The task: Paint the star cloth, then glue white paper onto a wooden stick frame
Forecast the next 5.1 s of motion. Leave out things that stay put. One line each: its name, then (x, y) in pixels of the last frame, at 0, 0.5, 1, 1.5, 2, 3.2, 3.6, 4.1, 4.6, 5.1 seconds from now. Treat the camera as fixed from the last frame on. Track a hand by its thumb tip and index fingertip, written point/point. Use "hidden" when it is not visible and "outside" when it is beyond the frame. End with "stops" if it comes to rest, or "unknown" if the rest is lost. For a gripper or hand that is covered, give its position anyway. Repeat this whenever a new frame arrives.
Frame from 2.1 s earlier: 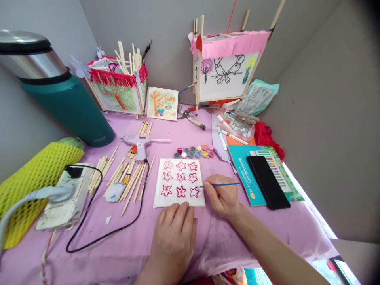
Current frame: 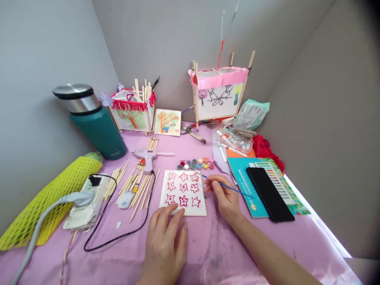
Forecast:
blue paintbrush: (222, 184) (223, 188) (224, 187) (216, 169) (200, 154) (212, 151) (222, 181) (218, 183) stops
left hand: (180, 225)/(185, 211) (169, 214)/(166, 199) (171, 208)/(167, 193) (183, 219)/(187, 211) (184, 218)/(186, 211) (187, 220)/(189, 210) (191, 223)/(191, 210) (194, 223)/(193, 207) stops
right hand: (214, 183)/(208, 180) (213, 184)/(207, 181) (214, 183)/(208, 179) (209, 169)/(204, 168) (192, 155)/(189, 158) (200, 153)/(198, 158) (211, 182)/(207, 190) (208, 184)/(206, 191) stops

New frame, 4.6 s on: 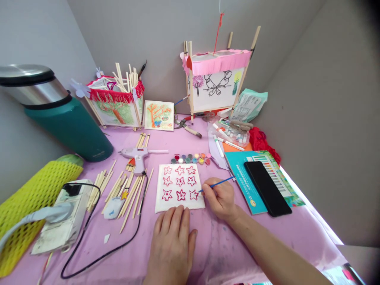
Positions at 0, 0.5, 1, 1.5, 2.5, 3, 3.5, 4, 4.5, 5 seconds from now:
blue paintbrush: (216, 184) (216, 185) (215, 185) (214, 185) (213, 185) (213, 184) (214, 184) (213, 184) (210, 157) (192, 149)
right hand: (204, 187)/(202, 193) (205, 187)/(203, 193) (204, 188)/(202, 193) (203, 188)/(202, 194) (203, 187)/(201, 193) (203, 187)/(202, 194) (203, 186)/(202, 191) (203, 187)/(201, 193) (195, 160)/(192, 163) (184, 152)/(183, 153)

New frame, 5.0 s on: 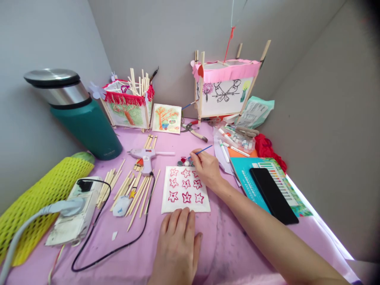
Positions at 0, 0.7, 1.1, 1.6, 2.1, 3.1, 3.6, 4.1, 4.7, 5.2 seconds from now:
blue paintbrush: (199, 153) (197, 151) (215, 150) (226, 188) (225, 187) stops
right hand: (192, 154)/(190, 156) (190, 153)/(188, 156) (205, 152)/(202, 156) (216, 189)/(214, 200) (214, 190)/(213, 199) (211, 191)/(209, 197) stops

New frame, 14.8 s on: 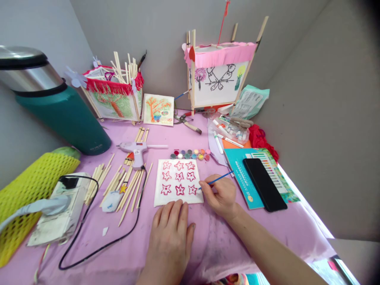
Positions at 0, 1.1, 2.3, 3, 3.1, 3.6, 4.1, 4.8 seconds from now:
blue paintbrush: (214, 181) (212, 180) (211, 181) (212, 182) (213, 182) (222, 174) (228, 175) (203, 201)
left hand: (191, 222)/(190, 206) (190, 223)/(189, 206) (190, 222)/(189, 206) (190, 222)/(189, 205) (190, 222)/(189, 205) (189, 223)/(190, 206) (181, 230)/(189, 230) (211, 224)/(213, 242)
right hand: (202, 183)/(206, 192) (200, 183)/(203, 188) (199, 183)/(201, 188) (200, 183)/(202, 189) (201, 183)/(202, 189) (208, 176)/(206, 180) (216, 172)/(211, 168) (202, 198)/(192, 191)

